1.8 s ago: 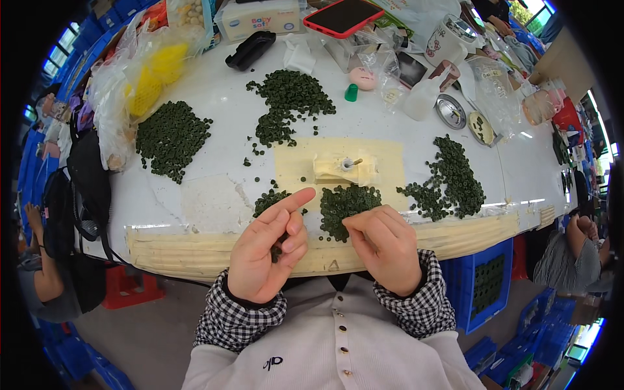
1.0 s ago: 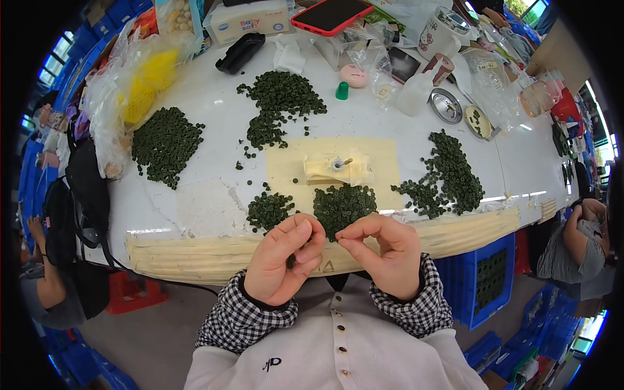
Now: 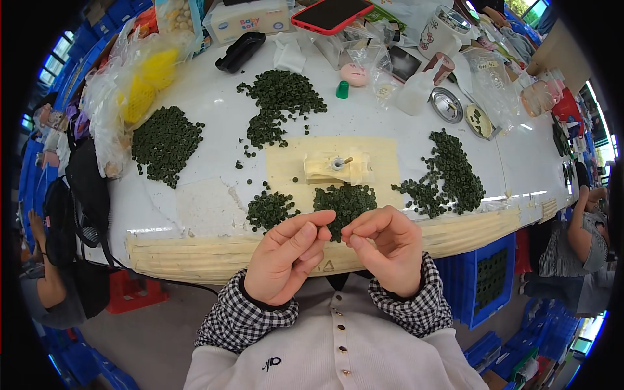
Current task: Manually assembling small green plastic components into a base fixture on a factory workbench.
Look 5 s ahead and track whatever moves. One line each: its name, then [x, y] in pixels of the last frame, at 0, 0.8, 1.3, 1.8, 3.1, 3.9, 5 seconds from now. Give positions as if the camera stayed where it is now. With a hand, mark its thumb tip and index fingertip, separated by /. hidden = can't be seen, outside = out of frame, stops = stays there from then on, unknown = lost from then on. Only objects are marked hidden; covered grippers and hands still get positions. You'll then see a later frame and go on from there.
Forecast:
handful of small green plastic parts: hidden hidden [297, 244] [297, 245] [297, 256] [294, 252] [242, 250]
small green plastic disc: [347, 239] [342, 239] [334, 237] [335, 237] [337, 256] [335, 244] hidden
left hand: [306, 227]/[327, 213] [316, 237]/[327, 224] [320, 240]/[328, 226] [326, 247]/[328, 231] [328, 256]/[335, 254] [327, 249]/[330, 243] [247, 213]/[252, 196]
right hand: [353, 242]/[356, 233] [351, 243]/[351, 231] [346, 242]/[349, 235] [346, 239]/[349, 233] [346, 255]/[346, 246] [345, 247]/[342, 237] [329, 239]/[334, 231]

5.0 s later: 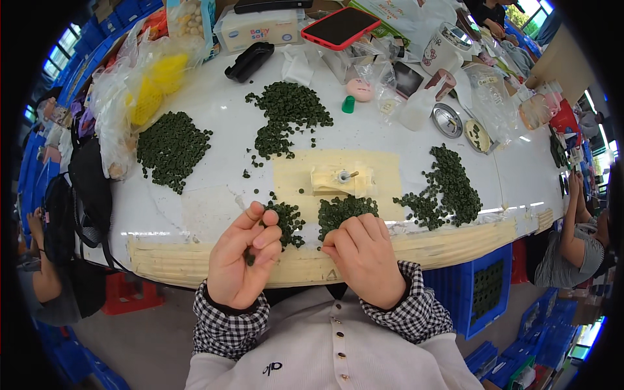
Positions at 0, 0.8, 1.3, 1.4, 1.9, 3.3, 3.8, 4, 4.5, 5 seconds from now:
handful of small green plastic parts: [250, 257] [300, 260] [305, 264] [306, 264] hidden [299, 254] [297, 252] [297, 252] [300, 253] [304, 252]
small green plastic disc: hidden [349, 235] [345, 243] [345, 243] [340, 247] [340, 247] [336, 242] [336, 243] [339, 243] [341, 251]
left hand: [255, 221]/[261, 205] [310, 223]/[337, 219] [304, 220]/[326, 248] [312, 223]/[336, 241] [324, 243]/[332, 251] [333, 252]/[336, 238] [326, 249]/[329, 237] [326, 249]/[330, 237] [333, 249]/[335, 236] [332, 254]/[337, 246]
right hand: [333, 249]/[338, 241] [360, 239]/[358, 230] [354, 250]/[354, 240] [354, 248]/[356, 240] [350, 251]/[353, 242] [348, 250]/[351, 244] [350, 245]/[352, 237] [349, 245]/[351, 235] [349, 246]/[350, 237] [349, 257]/[351, 245]

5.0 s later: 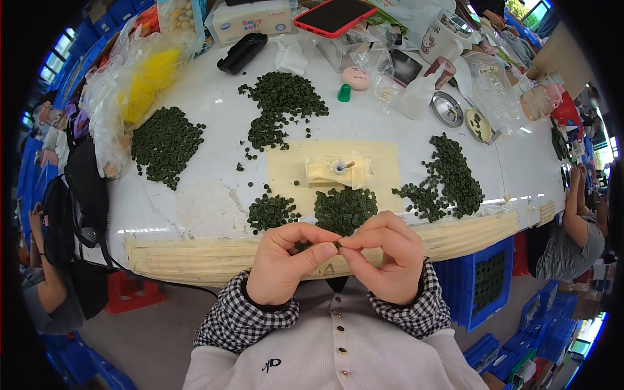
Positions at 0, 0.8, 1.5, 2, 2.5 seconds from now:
handful of small green plastic parts: [299, 247] [296, 256] [292, 256] [291, 256] [240, 232]
left hand: [328, 248]/[333, 240] [329, 256]/[335, 252] [325, 255]/[327, 252] [323, 253]/[326, 248] [264, 217]/[267, 214]
right hand: [346, 250]/[347, 238] [349, 256]/[351, 245] [345, 253]/[344, 245] [341, 252]/[341, 246] [340, 239]/[340, 233]

